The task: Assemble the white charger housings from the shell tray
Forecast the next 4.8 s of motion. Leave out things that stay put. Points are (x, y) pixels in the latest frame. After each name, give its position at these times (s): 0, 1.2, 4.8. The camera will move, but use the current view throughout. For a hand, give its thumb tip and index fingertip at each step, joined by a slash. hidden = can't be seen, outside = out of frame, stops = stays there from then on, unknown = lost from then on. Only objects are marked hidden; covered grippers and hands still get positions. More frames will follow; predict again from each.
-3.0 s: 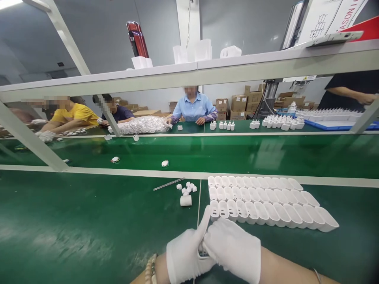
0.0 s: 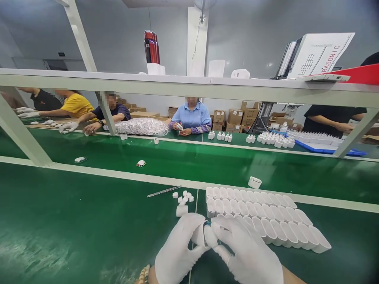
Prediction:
white charger housing: (198, 234) (200, 236) (241, 180)
white charger housing: (211, 207) (211, 207) (200, 232)
small circuit board with white pad: (141, 163) (141, 163) (197, 205)
left hand: (205, 240)/(206, 223) (204, 241)/(202, 222) (197, 222)/(203, 208)
right hand: (219, 240)/(211, 238) (218, 261)/(200, 222) (209, 207)/(202, 194)

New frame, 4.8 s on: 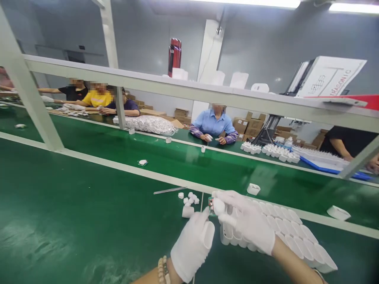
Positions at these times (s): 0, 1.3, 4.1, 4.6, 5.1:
white charger housing: (207, 235) (211, 246) (251, 190) stops
white charger housing: (219, 198) (219, 198) hidden (207, 238) (201, 247)
small circuit board with white pad: (143, 163) (143, 163) (189, 176) (202, 199) (227, 246)
left hand: (204, 225)/(210, 212) (211, 241)/(208, 210) (209, 230)/(206, 230) (212, 237)/(211, 234) (211, 243)/(207, 246)
right hand: (220, 212)/(213, 198) (207, 279)/(203, 234) (185, 174)/(188, 177) unknown

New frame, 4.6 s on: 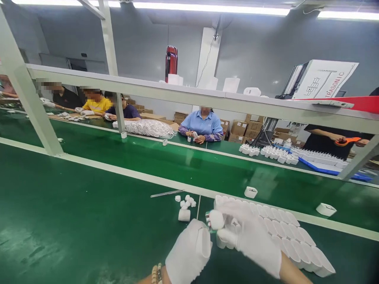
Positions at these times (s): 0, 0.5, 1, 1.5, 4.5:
white charger housing: (204, 241) (205, 246) (207, 248) (212, 254) outside
small circuit board with white pad: (196, 201) (217, 247) (217, 249) (213, 259) hidden
left hand: (207, 239)/(207, 236) (207, 245)/(203, 248) (209, 245)/(205, 250) (219, 260)/(218, 255) unknown

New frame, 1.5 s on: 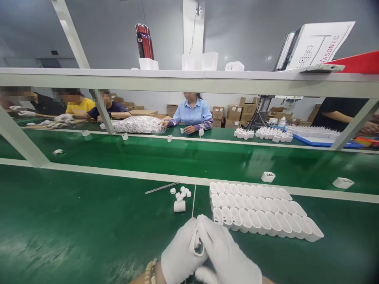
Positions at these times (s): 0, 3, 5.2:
white charger housing: (197, 244) outside outside

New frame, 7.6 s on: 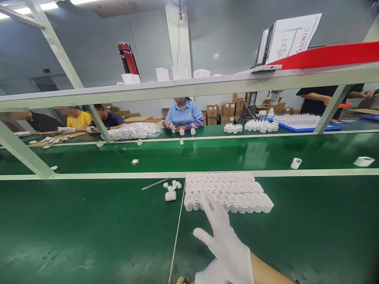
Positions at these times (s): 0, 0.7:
left hand: (242, 256)/(241, 263) (222, 244)/(215, 251)
right hand: (198, 228)/(199, 196) (208, 230)/(204, 203)

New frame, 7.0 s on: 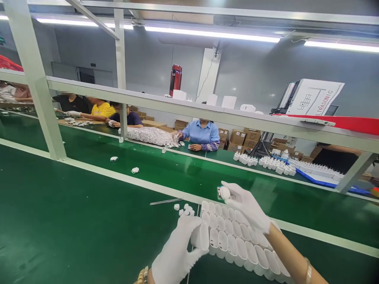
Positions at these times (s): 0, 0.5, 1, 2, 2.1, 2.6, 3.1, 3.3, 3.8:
white charger housing: (200, 236) (203, 248) (203, 251) outside outside outside (209, 282) (215, 245) hidden
small circuit board with white pad: (224, 192) (218, 248) (217, 250) outside outside outside (214, 282) hidden hidden
left hand: (202, 248)/(206, 227) (207, 258)/(208, 235) (206, 259)/(208, 236) outside/(216, 250) outside/(219, 260) outside/(205, 253) unknown
right hand: (223, 198)/(218, 188) (225, 264)/(216, 253) (223, 268)/(214, 249) (210, 281)/outside outside (215, 283)/outside outside/(199, 282) (223, 249)/(217, 248) (206, 181)/(205, 179)

